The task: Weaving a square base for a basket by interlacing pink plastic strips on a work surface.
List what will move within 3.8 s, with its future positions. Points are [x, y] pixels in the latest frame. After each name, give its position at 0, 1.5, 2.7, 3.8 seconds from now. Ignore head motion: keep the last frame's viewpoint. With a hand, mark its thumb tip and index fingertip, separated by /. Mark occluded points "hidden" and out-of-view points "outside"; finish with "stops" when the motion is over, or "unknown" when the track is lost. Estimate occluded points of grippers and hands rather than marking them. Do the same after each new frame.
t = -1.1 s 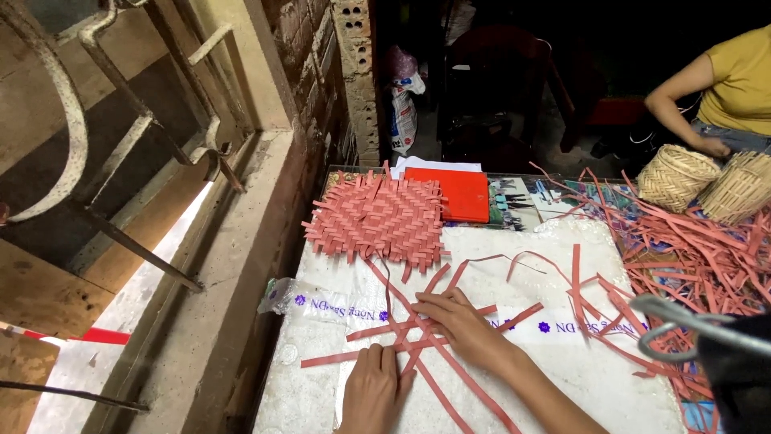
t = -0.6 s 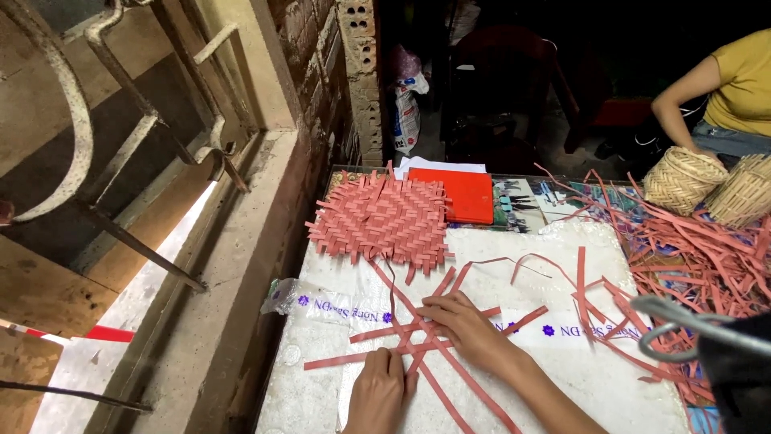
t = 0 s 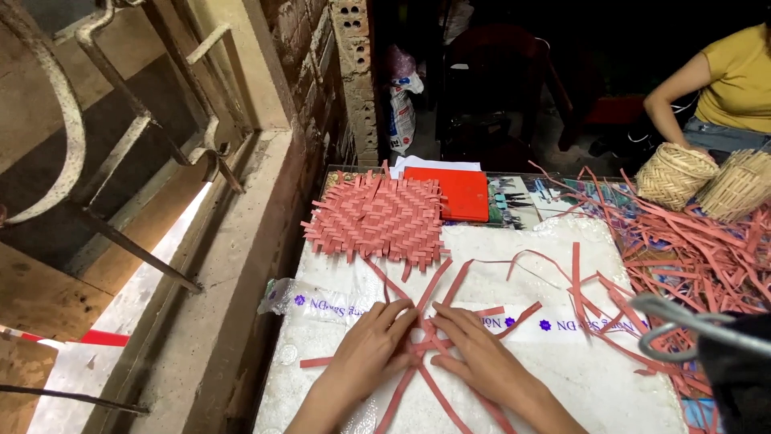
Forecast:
interlaced star of pink plastic strips: [423, 339] [419, 336] [422, 334] [424, 359]
left hand: [419, 358]/[416, 314] [412, 342]/[422, 322] [415, 343]/[418, 323] [400, 418]/[404, 420]
right hand: [437, 359]/[432, 321] [437, 350]/[431, 341] [435, 351]/[428, 339] [429, 398]/[428, 381]

